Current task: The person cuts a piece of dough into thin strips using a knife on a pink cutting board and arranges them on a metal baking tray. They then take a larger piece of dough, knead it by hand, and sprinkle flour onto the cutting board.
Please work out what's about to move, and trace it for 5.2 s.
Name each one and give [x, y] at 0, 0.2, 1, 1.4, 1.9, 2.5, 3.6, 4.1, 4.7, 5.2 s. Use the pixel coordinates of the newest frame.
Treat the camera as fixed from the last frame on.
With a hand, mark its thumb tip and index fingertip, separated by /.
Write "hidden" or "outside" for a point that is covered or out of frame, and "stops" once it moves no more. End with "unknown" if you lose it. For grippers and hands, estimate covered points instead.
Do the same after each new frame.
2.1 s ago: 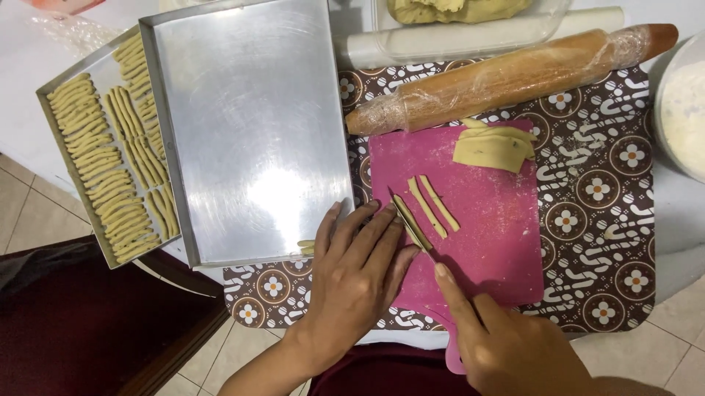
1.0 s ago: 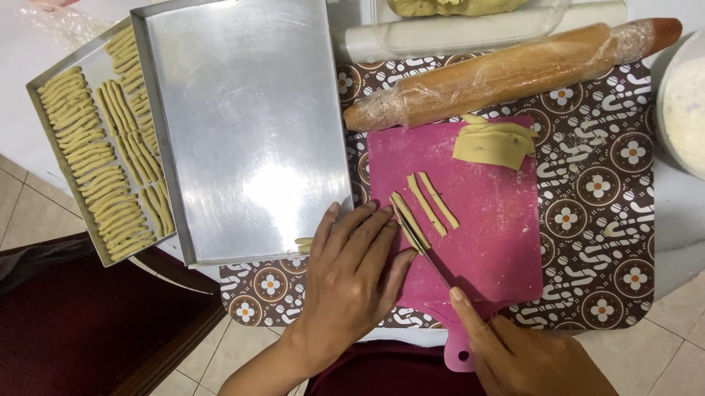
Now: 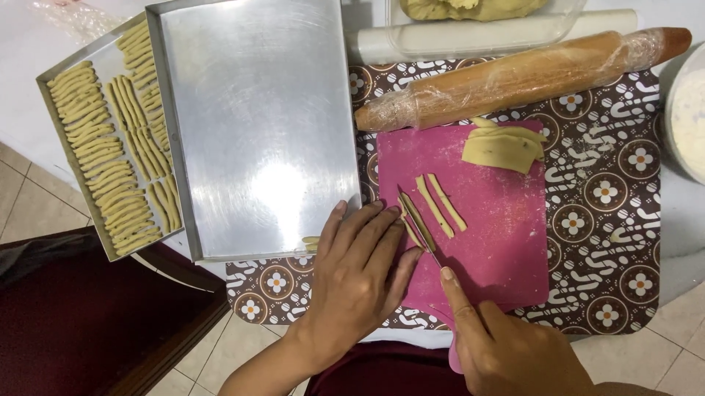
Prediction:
kitchen knife with dark handle: [437, 260] [434, 254] [522, 247] [547, 235] [550, 225] [550, 225] [559, 237] [549, 219] [549, 215] [533, 200]
large shiny metal baking tray: [261, 125] [261, 125] [261, 125] [261, 125] [261, 125] [261, 125] [261, 125] [261, 125] [270, 165] [288, 222]
small dough trimming: [412, 233] [412, 233] [418, 248] hidden hidden hidden hidden hidden hidden hidden
left hand: [420, 249]/[405, 226] [422, 247]/[404, 223] [421, 261]/[415, 251] [414, 255]/[415, 232] [395, 255]/[421, 226] [528, 24]/[558, 15] [524, 146]/[563, 117] [184, 117]/[127, 100] [175, 151]/[177, 187] [185, 227]/[174, 189]
right hand: [467, 322]/[456, 276] [458, 315]/[452, 279] [537, 300]/[533, 247] [582, 273]/[576, 226] [580, 259]/[570, 221] [571, 262]/[568, 215] [587, 275]/[580, 227] [568, 248]/[571, 196] [579, 238]/[562, 205] [566, 215]/[542, 187]

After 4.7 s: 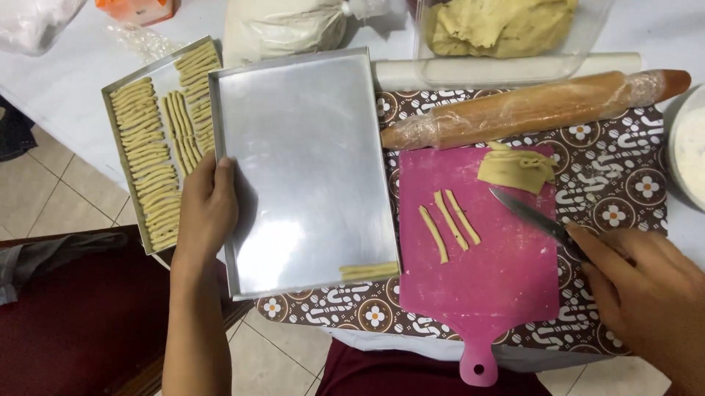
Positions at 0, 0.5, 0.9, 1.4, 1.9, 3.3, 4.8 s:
kitchen knife with dark handle: [561, 234] [548, 219] [549, 218] [545, 219] [574, 229] stops
large shiny metal baking tray: [304, 174] [316, 227] [325, 227] [335, 226] stops
thin dough strip: [463, 218] [463, 218] [463, 218] [463, 218] [463, 218] [486, 220] [424, 301]
left hand: [225, 157]/[223, 188] [229, 223]/[219, 190] [273, 239]/[211, 204] [281, 242]/[229, 204] [457, 202]/[468, 182] [465, 203]/[496, 182] [385, 305]/[399, 297]
right hand: [590, 258]/[574, 225] [577, 235]/[554, 207] [576, 235]/[553, 206] [560, 240]/[559, 210] [480, 246]/[493, 232] [514, 231]/[520, 238] [446, 296]/[459, 297]

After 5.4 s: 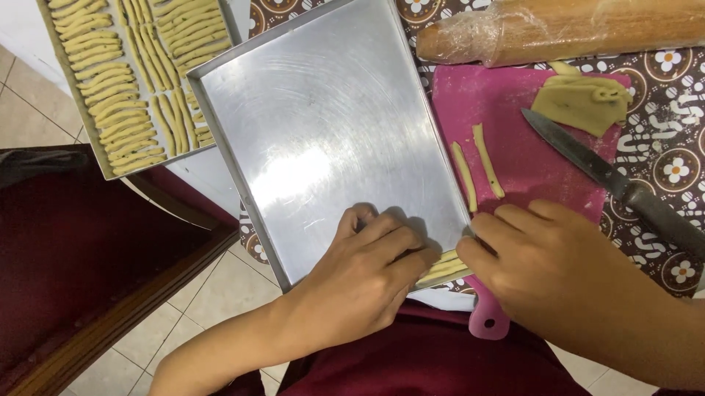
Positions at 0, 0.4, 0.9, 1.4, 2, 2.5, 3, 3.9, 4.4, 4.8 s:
thin dough strip: [487, 162] [487, 162] [487, 162] [487, 162] [509, 166] [447, 246] stops
left hand: [419, 264]/[438, 256] [395, 261]/[435, 253] [408, 270]/[439, 258] [484, 145]/[513, 115] [500, 131]/[516, 131] [419, 247]/[421, 251] [413, 258]/[415, 266] [401, 257]/[430, 249] [432, 194]/[451, 171] [471, 146]/[470, 129]
right hand: [475, 253]/[493, 267] [479, 259]/[478, 243] [538, 210]/[525, 189] [509, 197]/[526, 193] [541, 184]/[554, 196] [494, 245]/[509, 266] [486, 239]/[493, 255] [467, 259]/[483, 246] [487, 217]/[504, 193] [521, 186]/[515, 169]

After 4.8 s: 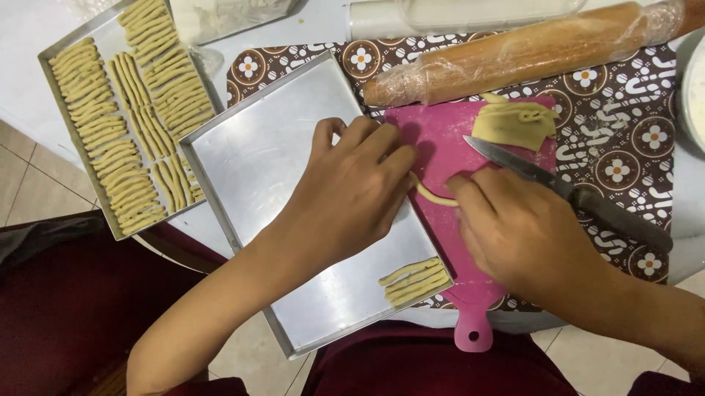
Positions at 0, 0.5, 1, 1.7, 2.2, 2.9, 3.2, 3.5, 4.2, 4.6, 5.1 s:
large shiny metal baking tray: [316, 202] [316, 202] [316, 202] [316, 202] [316, 202] [316, 202] [319, 196] [324, 199] [253, 65] [272, 37] [269, 20]
thin dough strip: [432, 197] [448, 191] [455, 191] [410, 259] [406, 258] [337, 120] stops
left hand: [409, 176]/[406, 163] [437, 193]/[434, 153] [418, 171]/[439, 161] [365, 266]/[372, 272] [359, 275]/[388, 252] [365, 273]/[383, 253] [232, 203]/[195, 196] [216, 203]/[205, 233] [117, 19]/[130, 45] outside/[145, 14] outside/[151, 2]
right hand: [462, 204]/[454, 190] [473, 198]/[494, 211] [478, 198]/[493, 203] [442, 259]/[456, 261] [439, 247]/[443, 254] [425, 251]/[412, 226] [429, 235]/[444, 226] [426, 228]/[455, 233] [363, 141]/[376, 140] [465, 168]/[472, 166] [532, 156]/[541, 153]

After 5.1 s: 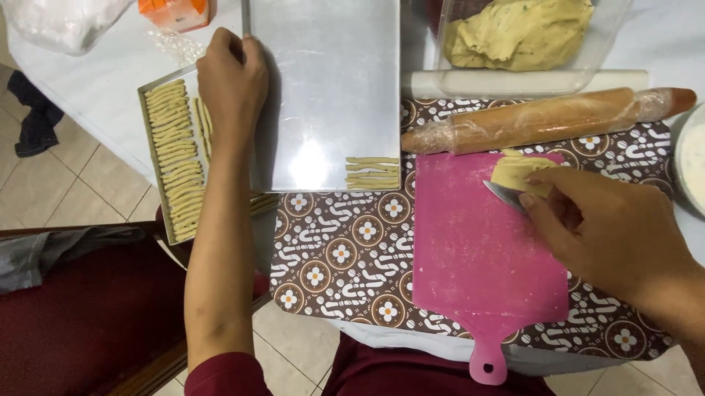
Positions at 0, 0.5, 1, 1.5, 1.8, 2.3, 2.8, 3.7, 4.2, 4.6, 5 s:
kitchen knife with dark handle: [507, 195] [507, 195] [507, 195] [507, 195] [507, 195] [507, 195] [507, 195] [507, 195] [507, 195] [582, 243] [621, 229]
leftover dough scraps: [522, 172] [531, 170] [524, 177] [484, 205] [482, 192] [483, 191] [485, 193] [490, 215] [492, 228] [451, 192] [479, 210]
left hand: [245, 39]/[243, 63] [305, 40]/[287, 31] [534, 220]/[528, 198] [468, 141]/[545, 185] [491, 146]/[492, 203] [439, 130]/[499, 146] [480, 148]/[522, 173] [546, 237]/[543, 170] [506, 185]/[526, 176] [455, 122]/[486, 148] [498, 172]/[520, 168]
right hand: [537, 201]/[545, 200] [540, 188]/[552, 147] [531, 193]/[532, 182] [485, 221]/[494, 187] [509, 237]/[525, 164] [480, 210]/[468, 169] [454, 259]/[521, 142] [466, 254]/[487, 154] [489, 239]/[502, 165] [621, 279]/[591, 234] [600, 251]/[634, 216]

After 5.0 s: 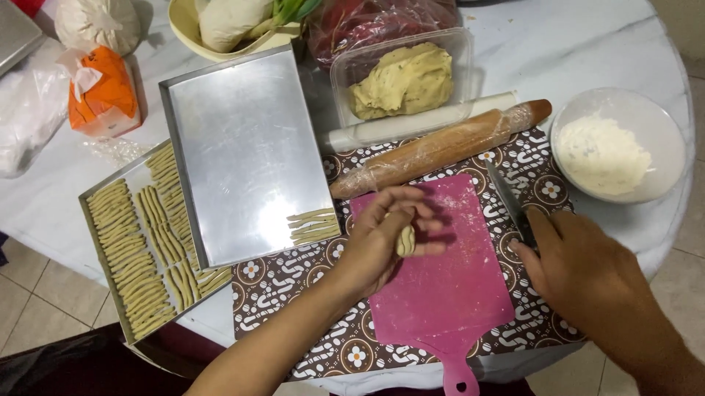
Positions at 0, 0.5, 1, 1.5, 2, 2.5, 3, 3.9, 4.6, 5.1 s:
kitchen knife with dark handle: [523, 228] [528, 242] stops
leftover dough scraps: [405, 240] [396, 225] [391, 221] [391, 218] [389, 217] [386, 218] hidden hidden hidden hidden
large lump of yellow dough: [402, 82] [402, 82] [402, 82] [402, 82] [402, 82] [402, 82] [413, 64] [416, 64] [414, 76] [408, 70]
small chunk of yellow dough: hidden hidden hidden [356, 96] [371, 105] [355, 108] [371, 91] [387, 95] [404, 117] [410, 126]
left hand: [409, 205]/[427, 197] [420, 217]/[433, 218] [418, 211]/[429, 214] [417, 207]/[425, 211] [415, 205]/[427, 209] [412, 205]/[422, 208] [365, 118]/[334, 47] [395, 117]/[368, 73] [372, 117]/[366, 76] [376, 146]/[377, 95]
right hand: [515, 250]/[528, 214] [359, 116]/[351, 81] [358, 112]/[359, 93] [364, 102]/[355, 95] [378, 119]/[368, 111] [350, 119]/[366, 79] [362, 97]/[363, 93] [374, 105]/[377, 112] [397, 131]/[387, 126] [396, 131]/[393, 129]

